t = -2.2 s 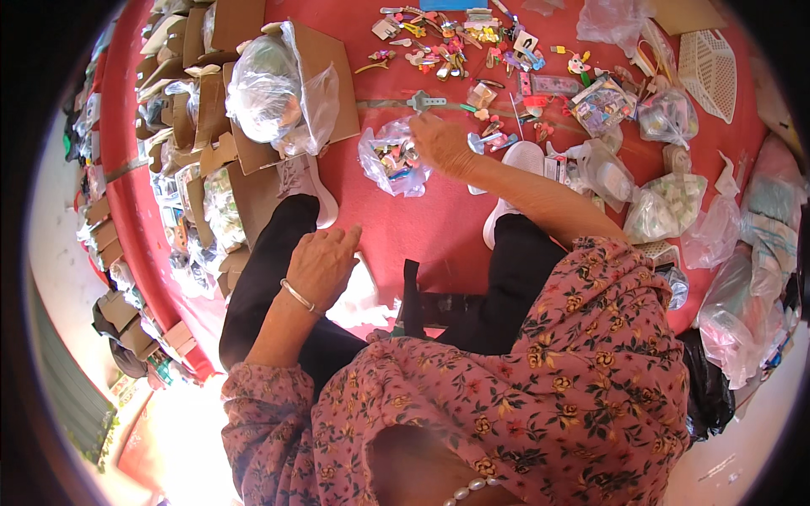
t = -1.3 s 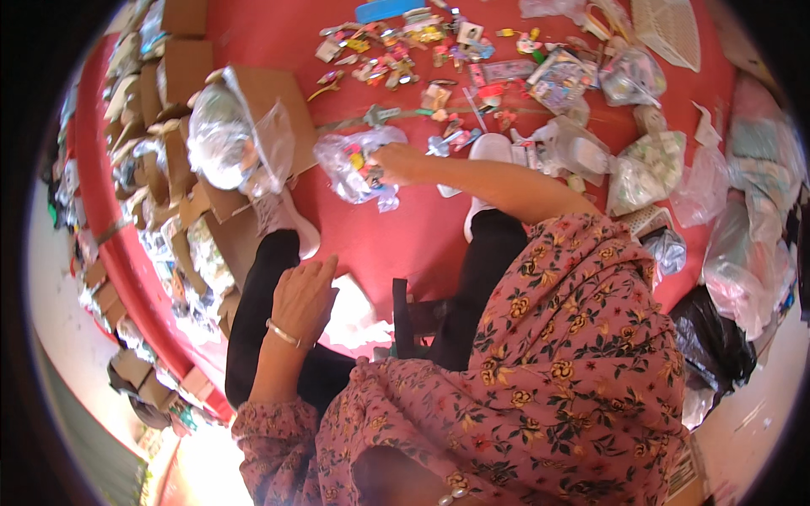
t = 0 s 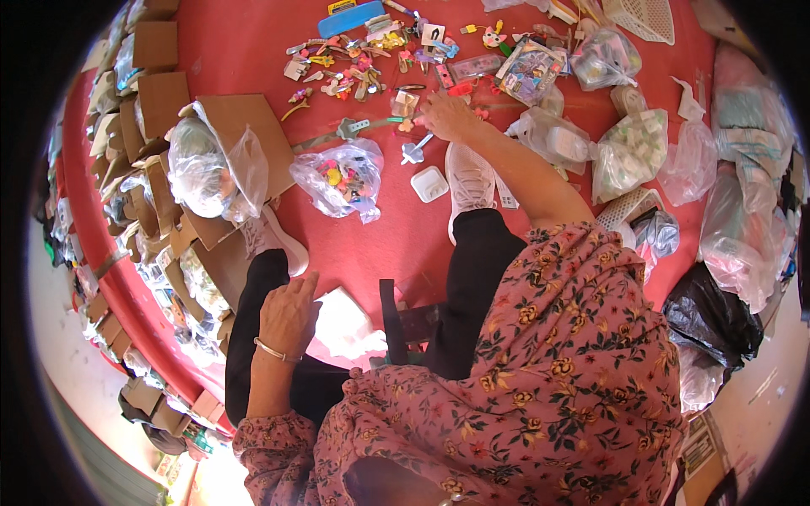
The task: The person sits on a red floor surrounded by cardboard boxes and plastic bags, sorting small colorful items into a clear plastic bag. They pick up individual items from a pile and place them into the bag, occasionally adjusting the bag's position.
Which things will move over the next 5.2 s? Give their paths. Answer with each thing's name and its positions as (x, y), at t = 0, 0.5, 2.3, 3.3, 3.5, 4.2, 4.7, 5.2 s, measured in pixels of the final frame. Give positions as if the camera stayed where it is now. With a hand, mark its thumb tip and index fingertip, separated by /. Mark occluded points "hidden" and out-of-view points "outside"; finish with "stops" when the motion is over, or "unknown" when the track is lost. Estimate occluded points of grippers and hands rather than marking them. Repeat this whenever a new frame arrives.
pink and blue hair clips: (424, 116) (407, 107) hidden hidden hidden hidden hidden hidden
small pink hair clip: (405, 126) (405, 126) (405, 126) (405, 126) (405, 126) (368, 149) (356, 145) hidden
right hand: (429, 120)/(429, 110) (415, 119)/(414, 102) (386, 126)/(389, 131) (399, 120)/(399, 116) (397, 132)/(399, 127) (392, 139)/(384, 134) (386, 142)/(392, 144) (366, 149)/(371, 142)

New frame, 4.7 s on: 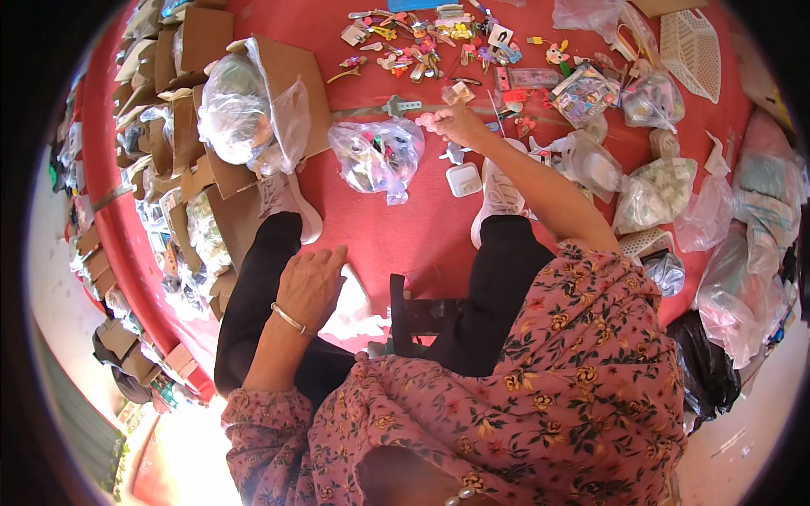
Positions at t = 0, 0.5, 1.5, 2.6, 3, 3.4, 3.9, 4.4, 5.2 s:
clear plastic bag of colorful items: (378, 156) (378, 156) (367, 165) (365, 166) (376, 162) (372, 186) stops
red and green hair clips: (524, 125) (524, 125) (524, 125) (524, 125) hidden hidden hidden (533, 98) (525, 105)
left hand: (340, 277)/(342, 252) (339, 277)/(342, 251) (339, 219)/(335, 223) (316, 198)/(320, 183) (320, 209)/(322, 190) (354, 309)/(361, 277) (352, 295)/(357, 261) stops
right hand: (432, 128)/(436, 131) (411, 131)/(417, 125) (391, 149)/(387, 148) (407, 171)/(408, 169) (512, 111)/(518, 111) (525, 125)/(531, 121) (516, 118)/(521, 111) (521, 119)/(524, 113) (522, 111)/(520, 104)

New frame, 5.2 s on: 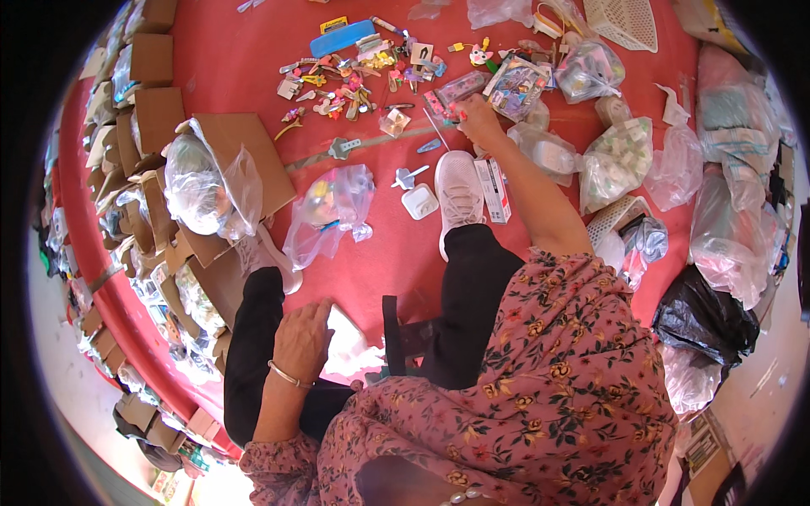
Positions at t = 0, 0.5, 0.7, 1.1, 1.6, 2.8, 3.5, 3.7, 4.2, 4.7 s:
red and green hair clips: (459, 114) (336, 143) (287, 220) (268, 226) (216, 275) (298, 222) hidden hidden hidden hidden
red keychain with metal clasp: (451, 114) (319, 151) (294, 233) (274, 256) (277, 313) (232, 255) (232, 251) (234, 250) (267, 260) (292, 259)
left hand: (330, 333)/(328, 304) (327, 329)/(326, 305) (328, 332)/(326, 308) (320, 328)/(306, 300) (259, 284)/(268, 267) (213, 279)/(236, 273) (216, 285)/(230, 274) (215, 289)/(228, 277) (260, 285)/(271, 284) (265, 272)/(262, 253)
right hand: (459, 120)/(455, 113) (351, 155)/(344, 149) (303, 220)/(300, 220) (292, 231)/(288, 232) (257, 245)/(262, 244) (313, 218)/(310, 218) (346, 225)/(343, 216) (337, 230)/(333, 223) (287, 254)/(259, 232) (299, 263)/(298, 251)

